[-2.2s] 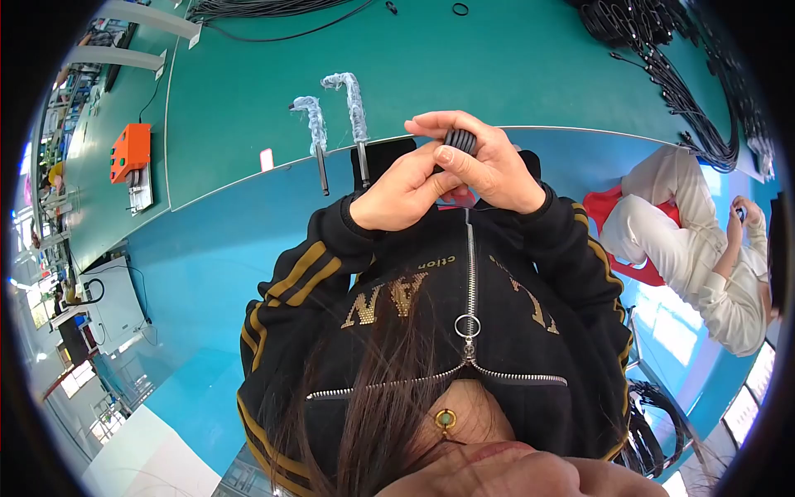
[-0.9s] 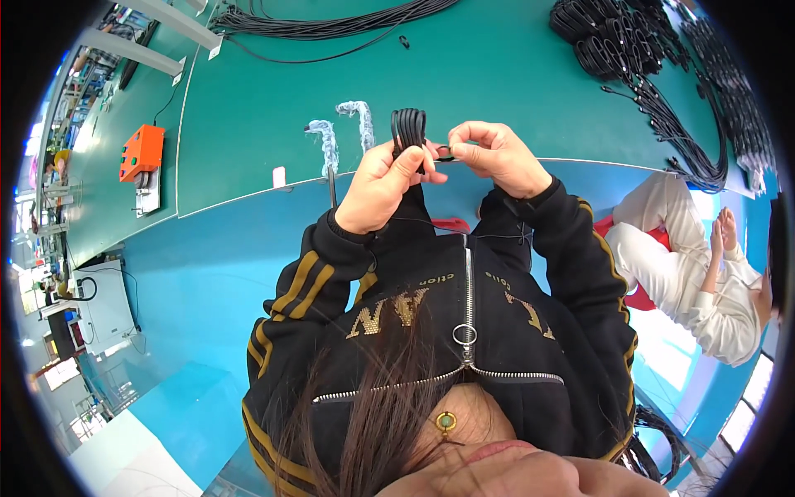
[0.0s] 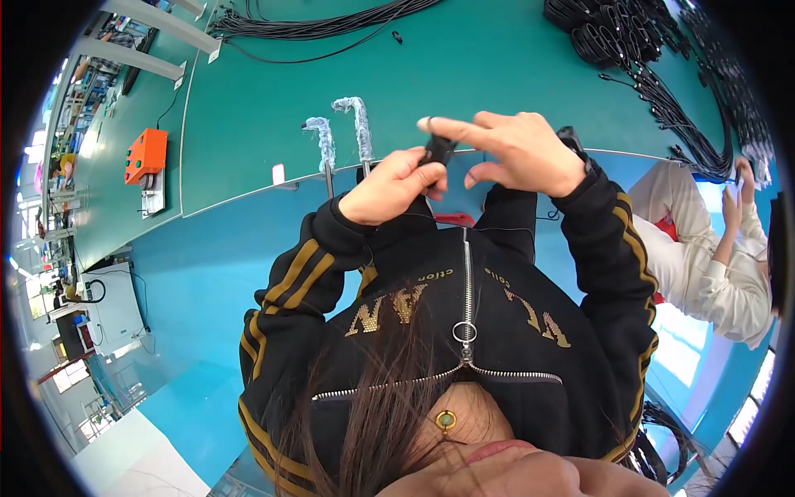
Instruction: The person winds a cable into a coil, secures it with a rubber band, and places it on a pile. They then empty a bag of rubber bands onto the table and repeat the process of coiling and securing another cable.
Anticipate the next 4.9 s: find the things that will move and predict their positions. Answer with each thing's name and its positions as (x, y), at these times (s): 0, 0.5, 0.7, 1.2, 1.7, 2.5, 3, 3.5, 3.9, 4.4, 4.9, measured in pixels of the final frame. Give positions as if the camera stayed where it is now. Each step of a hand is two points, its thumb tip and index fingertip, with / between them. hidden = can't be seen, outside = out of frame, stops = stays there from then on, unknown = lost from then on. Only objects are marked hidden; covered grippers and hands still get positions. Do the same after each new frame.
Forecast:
black cable coil: (439, 148) (437, 143) (417, 136) (454, 149) (458, 152) (472, 131) (635, 57) (629, 55) (625, 57) stops
black rubber band: (442, 144) (440, 159) (413, 149) (451, 154) (455, 154) (477, 133) hidden hidden hidden hidden hidden
left hand: (443, 164)/(442, 182) (435, 162)/(444, 181) (419, 154)/(431, 173) (438, 161)/(447, 163) (440, 164)/(445, 162) (463, 176)/(454, 149) (451, 184)/(449, 168) (449, 186)/(448, 173) (443, 188)/(445, 174) (442, 192)/(441, 180) (453, 194)/(454, 182)
right hand: (476, 158)/(436, 122) (467, 137)/(435, 130) (471, 126)/(455, 114) (462, 137)/(450, 129) (466, 137)/(453, 130) (473, 137)/(472, 112) (628, 55)/(644, 54) (625, 57)/(632, 57) (632, 61)/(635, 60) (619, 69)/(635, 60) (628, 77)/(633, 70)

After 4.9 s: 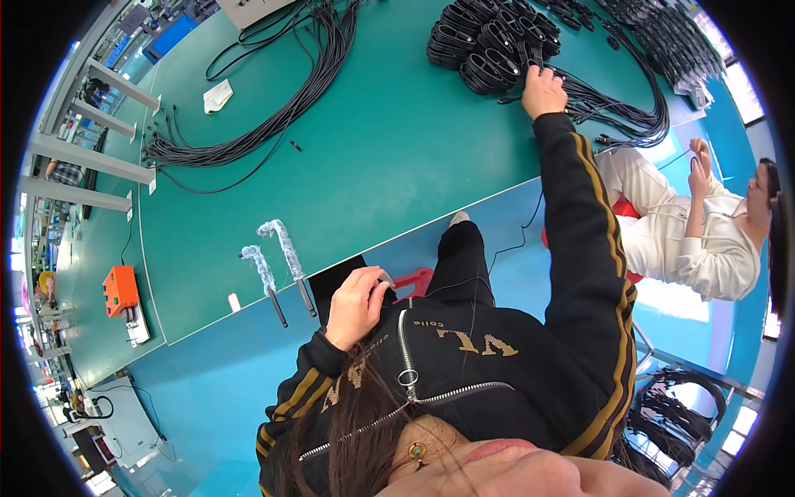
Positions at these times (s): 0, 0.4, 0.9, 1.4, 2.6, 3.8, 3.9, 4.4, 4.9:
black cable coil: (527, 67) (528, 73) (528, 70) (536, 27) outside hidden hidden hidden hidden
black cable: (247, 176) (247, 176) (247, 176) (247, 176) (247, 176) (167, 196) (190, 202) (406, 258) (396, 251)
left hand: (383, 283)/(380, 272) (382, 288)/(378, 275) (389, 288)/(386, 277) (386, 286)/(383, 274) (380, 284)/(374, 273) (186, 201)/(140, 192) (181, 192)/(159, 179) (252, 283)/(253, 272) (341, 302)/(338, 295)
right hand: (531, 83)/(534, 74) (529, 82)/(539, 76) (519, 80)/(539, 66) (529, 33)/(546, 17) outside (192, 164)/(184, 161) (160, 222)/(152, 212) (591, 258)/(599, 226) (459, 257)/(452, 247)

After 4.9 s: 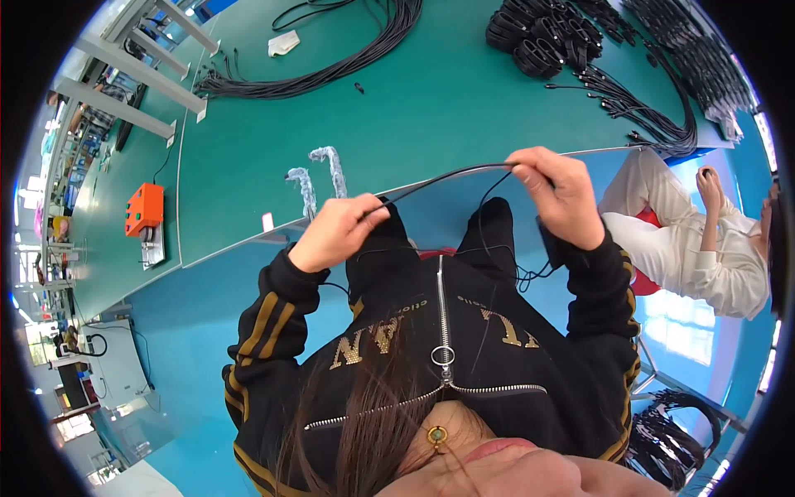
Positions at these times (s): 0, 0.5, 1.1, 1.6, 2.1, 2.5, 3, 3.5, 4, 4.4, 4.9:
black cable: (447, 175) (415, 153) (409, 190) (373, 178) (360, 175) (347, 184) (391, 205) (360, 172) (371, 190) (360, 170) (390, 190)
left hand: (387, 213)/(383, 210) (414, 221)/(435, 252) (413, 222)/(447, 214) (375, 166)/(398, 144) (357, 158)/(374, 139) (333, 165)/(387, 145) (390, 185)/(427, 189) (358, 158)/(378, 140) (367, 171)/(403, 163) (354, 150)/(371, 133) (397, 185)/(417, 190)
right hand: (510, 171)/(504, 161) (469, 136)/(461, 129) (424, 161)/(417, 149) (422, 211)/(417, 203) (424, 199)/(414, 191) (413, 210)/(409, 209) (402, 167)/(396, 167) (436, 229)/(424, 221) (416, 181)/(406, 179) (442, 225)/(432, 216) (401, 174)/(379, 164)

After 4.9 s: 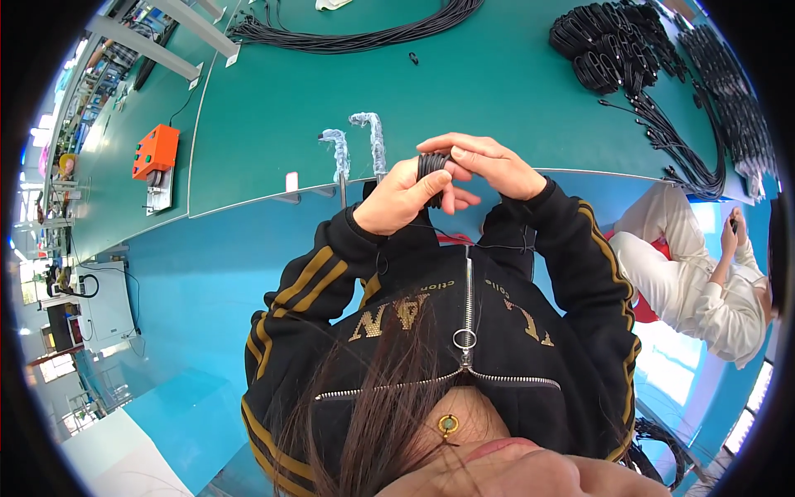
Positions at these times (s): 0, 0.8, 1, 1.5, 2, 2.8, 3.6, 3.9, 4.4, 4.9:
black cable: (431, 171) (466, 157) (457, 162) (446, 162) (449, 173) (439, 158) (368, 119) (381, 127) (403, 134) (403, 137)
black rubber band: (414, 58) (414, 58) (414, 58) (414, 58) (414, 58) (414, 58) (393, 126) (418, 148) (436, 151) (435, 161)
left hand: (448, 171)/(465, 180) (430, 152)/(434, 138) (440, 166)/(441, 154) (447, 191)/(452, 190) (454, 192)/(461, 191) (444, 184)/(450, 186) (376, 126)/(386, 126) (383, 130)/(399, 139) (410, 143)/(420, 155) (402, 143)/(416, 156)
right hand: (452, 159)/(429, 144) (452, 137)/(439, 143) (441, 151)/(430, 147) (428, 170)/(415, 152) (452, 165)/(433, 140) (421, 163)/(406, 137) (402, 130)/(407, 136) (430, 143)/(432, 151) (447, 154)/(446, 162) (459, 159)/(443, 159)

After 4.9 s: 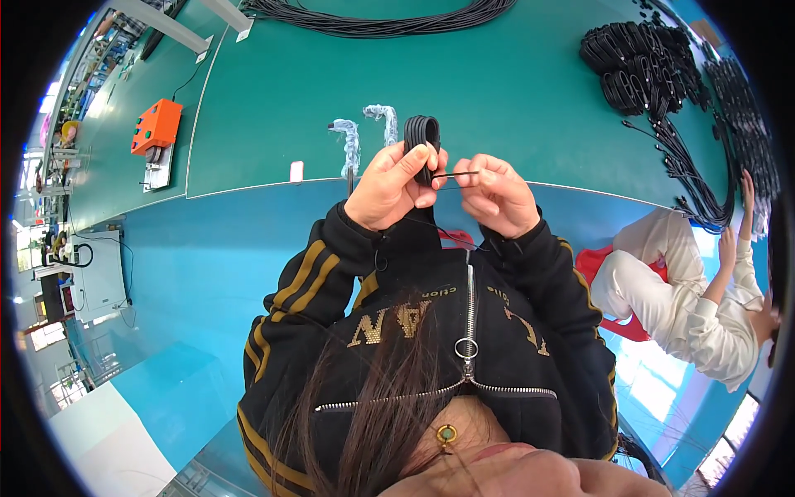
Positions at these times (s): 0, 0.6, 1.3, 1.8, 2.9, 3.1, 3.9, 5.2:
black cable: (422, 142) (457, 182) (438, 161) (439, 163) (456, 168) (454, 173) (457, 174) (462, 183)
black rubber band: (455, 174) (445, 173) (435, 172) (439, 170) (453, 172) (454, 174) (458, 172) (463, 185)
left hand: (420, 148)/(433, 162) (462, 193)/(459, 201) (441, 176)/(452, 186) (447, 177)/(453, 190) (444, 175)/(443, 172) (439, 174)/(437, 176) (445, 178)/(447, 171) (451, 188)/(459, 183)
right hand: (478, 171)/(461, 169) (464, 181)/(428, 146) (452, 157)/(450, 146) (448, 155)/(458, 160) (470, 144)/(451, 135) (469, 155)/(449, 147) (469, 156)/(448, 148) (471, 164)/(452, 155)

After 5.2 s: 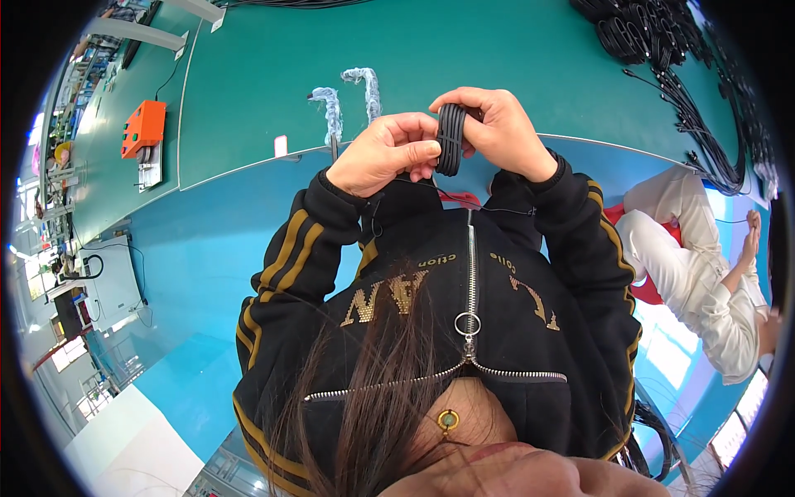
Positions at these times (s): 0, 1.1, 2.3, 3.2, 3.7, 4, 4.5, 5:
black cable: (450, 138) (451, 130) (448, 118) outside (660, 25) (656, 20) (666, 32) hidden
left hand: (437, 144)/(447, 139) (435, 139)/(432, 124) (453, 144)/(449, 113) (457, 163)/(460, 151) (457, 171)/(456, 166) (458, 173)/(459, 168) (470, 184)/(466, 176) (487, 213)/(491, 203)
right hand: (458, 117)/(437, 110) (463, 112)/(439, 102) (458, 111)/(439, 104) outside (657, 28)/(671, 31) (646, 18)/(658, 16) (663, 29)/(670, 27) (536, 210)/(538, 206)

